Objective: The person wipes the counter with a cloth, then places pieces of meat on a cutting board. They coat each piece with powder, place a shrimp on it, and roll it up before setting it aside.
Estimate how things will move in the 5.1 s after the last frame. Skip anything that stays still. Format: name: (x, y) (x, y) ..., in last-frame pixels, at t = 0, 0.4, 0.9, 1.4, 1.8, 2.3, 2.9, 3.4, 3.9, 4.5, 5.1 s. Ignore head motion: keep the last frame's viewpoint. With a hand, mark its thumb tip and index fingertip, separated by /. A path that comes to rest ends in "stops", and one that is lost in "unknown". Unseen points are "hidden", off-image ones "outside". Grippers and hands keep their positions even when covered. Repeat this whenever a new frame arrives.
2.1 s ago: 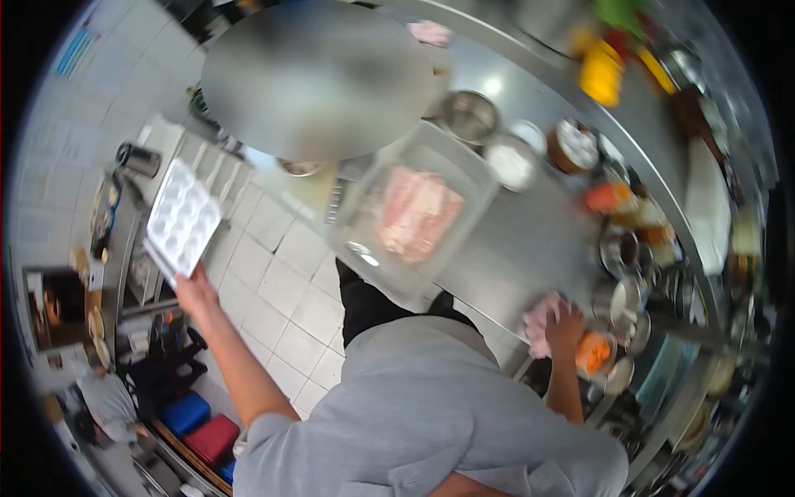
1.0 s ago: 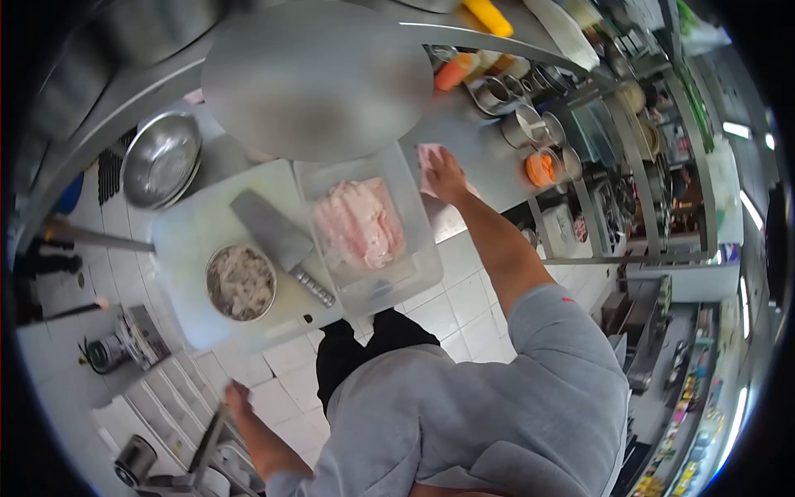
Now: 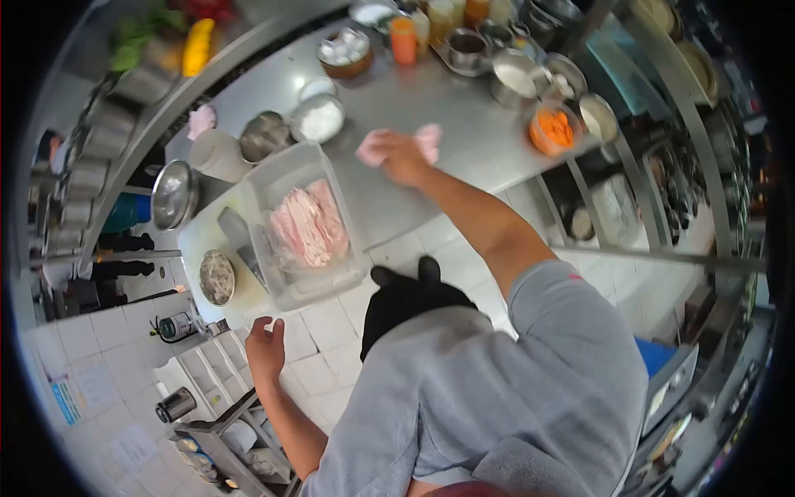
pink wiping cloth: (395, 145) (452, 132) (525, 179) (443, 183) (482, 167) (383, 209) (479, 154) stops
clear plastic tub of meat: (304, 226) (304, 226) (304, 226) (304, 226) (304, 226) (304, 226) (304, 226) (312, 218) (328, 213) stops
steel bowl of shrimp: (217, 277) (217, 277) (217, 277) (217, 277) (217, 277) (217, 277) (217, 277) (204, 270) (181, 258) stops
steel cleaver: (241, 242) (241, 242) (241, 242) (241, 242) (241, 242) (241, 242) (241, 242) (241, 242) (241, 242) (267, 234) (263, 229)
left hand: (278, 321)/(270, 322) (264, 318)/(257, 320) (274, 330)/(268, 334) (254, 300)/(247, 303) (257, 312)/(249, 315) (277, 293)/(262, 293) (266, 292)/(258, 293) (201, 289)/(202, 287) (205, 286)/(204, 290) (198, 304)/(197, 302) (211, 273)/(208, 265)
right hand: (382, 151)/(371, 137) (454, 139)/(446, 120) (521, 158)/(525, 155) (451, 187)/(433, 188) (472, 159)/(460, 144) (366, 229)/(351, 216) (420, 199)/(417, 179) (361, 230)/(358, 209) (263, 288)/(261, 269) (268, 272)/(274, 254) (274, 267)/(275, 244)

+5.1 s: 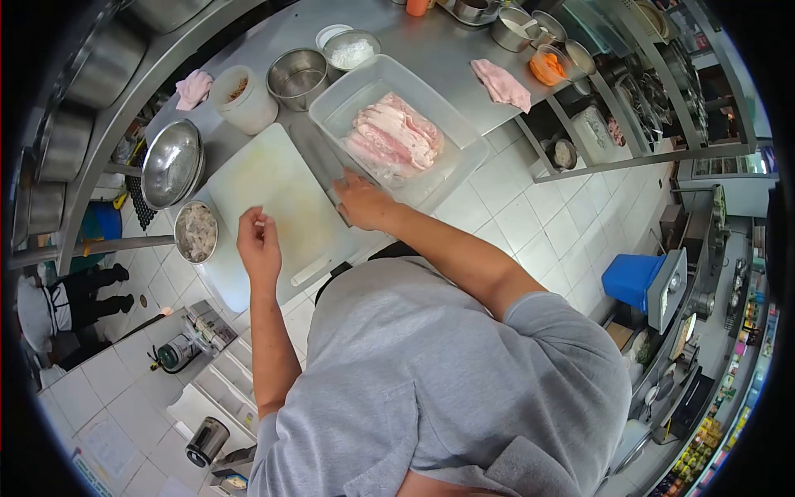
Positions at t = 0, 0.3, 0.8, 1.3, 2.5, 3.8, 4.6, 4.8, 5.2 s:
steel cleaver: (320, 159) (334, 174) stops
slice of pork belly: hidden hidden (392, 116) (353, 135) (254, 226) (263, 203) (278, 201) (280, 203) (262, 199)
left hand: (266, 217)/(259, 208) (319, 156)/(315, 142) (346, 151)/(341, 143) (333, 164)/(333, 155) (238, 204)/(233, 191) (247, 175)/(242, 161) (287, 205)/(245, 164) (282, 198)/(247, 162) (367, 140)/(365, 128)
right hand: (342, 199)/(339, 173) (400, 147)/(407, 138) (397, 147)/(402, 143) (371, 126)/(375, 127) (254, 212)/(264, 215) (294, 215)/(299, 203) (395, 138)/(399, 133) (394, 139)/(398, 134) (377, 126)/(374, 127)

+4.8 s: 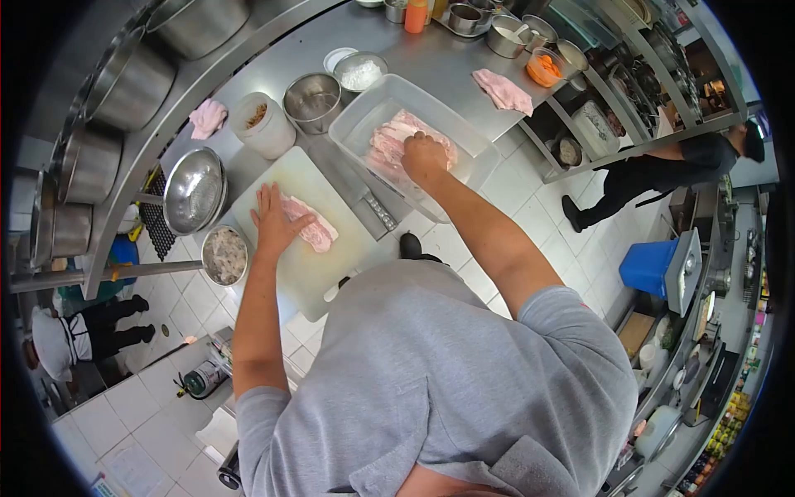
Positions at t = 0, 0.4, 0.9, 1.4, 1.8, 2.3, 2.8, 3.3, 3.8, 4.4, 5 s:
slice of pork belly: (309, 222) (294, 218) (294, 218) (294, 218) (294, 218) (294, 218) hidden hidden hidden hidden hidden
slice of pork belly: hidden (403, 158) (394, 136) (305, 185) (304, 249) (310, 233) (305, 229) (307, 229) (295, 223) (297, 233) (288, 218)
left hand: (309, 218)/(272, 186) (389, 157)/(386, 145) (380, 135)/(382, 131) (286, 187)/(287, 187) (280, 240)/(278, 238) (293, 208)/(289, 204) (273, 198)/(270, 194) (294, 219)/(281, 198) (314, 242)/(312, 216) (283, 226)/(285, 207) (299, 247)/(303, 236)
right hand: (410, 154)/(414, 148) (395, 142)/(392, 144) (395, 140)/(382, 127) (310, 169)/(315, 173) (322, 244)/(329, 241) (334, 235)/(342, 235) (336, 234)/(344, 235) (336, 236)/(344, 236) (334, 235)/(343, 236) (326, 253)/(329, 248) (313, 248)/(315, 240)

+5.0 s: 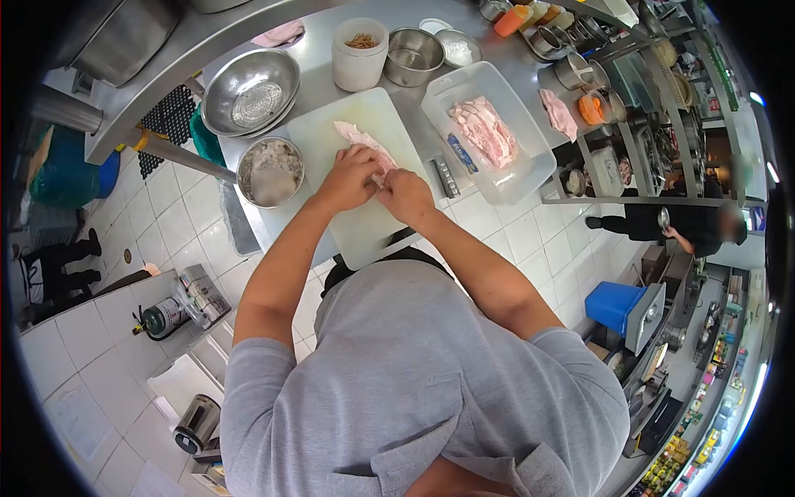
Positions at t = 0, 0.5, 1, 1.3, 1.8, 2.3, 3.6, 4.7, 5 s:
slice of pork belly: (373, 152) (384, 159) (389, 162) (384, 153) (381, 153) (349, 146) (401, 156) (400, 149) (399, 144)
raw peeled shrimp: hidden hidden hidden hidden hidden (279, 179) (407, 190) stops
left hand: (369, 186)/(379, 175) (377, 166)/(376, 160) (369, 132)/(365, 123) (393, 190)/(388, 162) (368, 158)/(357, 131) (309, 205)/(298, 190) (408, 199)/(405, 186) (409, 195)/(409, 185) (408, 192)/(407, 180)
right hand: (386, 191)/(388, 184) (391, 200)/(388, 197) (414, 196)/(405, 186) (415, 207)/(407, 190) (404, 213)/(399, 185) (286, 178)/(290, 169) (426, 200)/(424, 194) (447, 89)/(443, 86) (472, 53)/(479, 58)

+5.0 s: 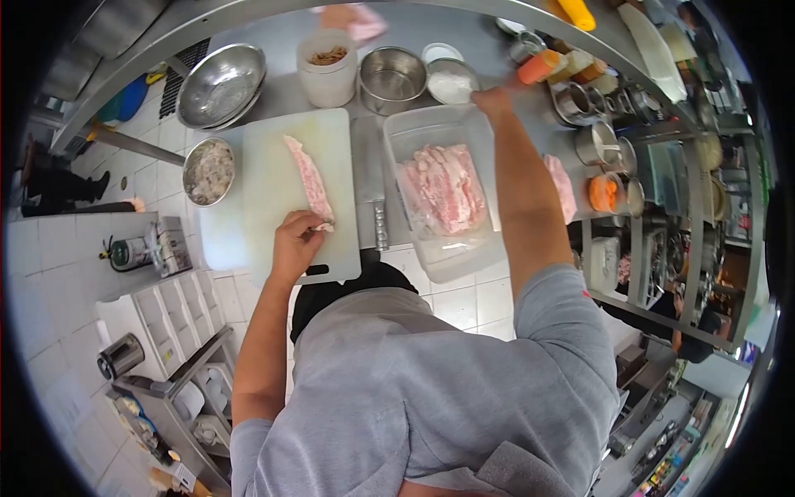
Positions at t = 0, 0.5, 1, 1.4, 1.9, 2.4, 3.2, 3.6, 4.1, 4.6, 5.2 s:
steel bowl of white powder: (451, 82) (489, 105) (422, 142) (427, 152) stops
left hand: (319, 232)/(321, 220) (320, 231)/(323, 220) (321, 230)/(323, 222) (321, 230)/(322, 222) (319, 229)/(321, 221) (319, 229)/(320, 221) (310, 235)/(305, 216) (315, 234)/(312, 221) (308, 220)/(307, 211) (309, 215)/(310, 201) (307, 202)/(305, 194)
right hand: (472, 93)/(482, 101) (515, 120)/(514, 128) (451, 148)/(458, 152) (454, 153)/(461, 154) (432, 162)/(438, 158) (432, 153)/(441, 151) (325, 232)/(317, 221) (326, 231)/(322, 215) (326, 223)/(320, 211) (320, 217)/(315, 199) (313, 208)/(310, 189)

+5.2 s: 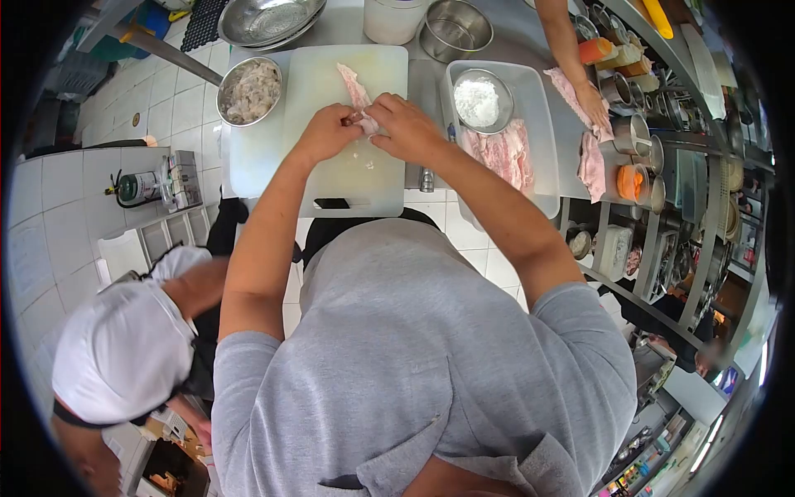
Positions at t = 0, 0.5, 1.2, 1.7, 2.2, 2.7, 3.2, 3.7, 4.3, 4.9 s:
slice of pork belly: (360, 103) (361, 101) (358, 98) (358, 97) (354, 94) (351, 87) (348, 75) (341, 61) (329, 78) (303, 124)
left hand: (359, 131)/(356, 123) (359, 129)/(354, 126) (357, 133)/(355, 114) (358, 125)/(359, 116) (355, 113)/(349, 106) (346, 98)/(344, 86) (344, 82)/(337, 76) (333, 57)/(328, 63) (336, 91)/(323, 61) (308, 134)/(297, 113)
right hand: (370, 136)/(368, 116) (457, 93)/(461, 98) (366, 128)/(361, 112) (371, 131)/(367, 113) (367, 113)/(358, 97) (359, 100)/(350, 85) (357, 85)/(346, 71) (341, 73)/(337, 57) (338, 73)/(337, 91) outside

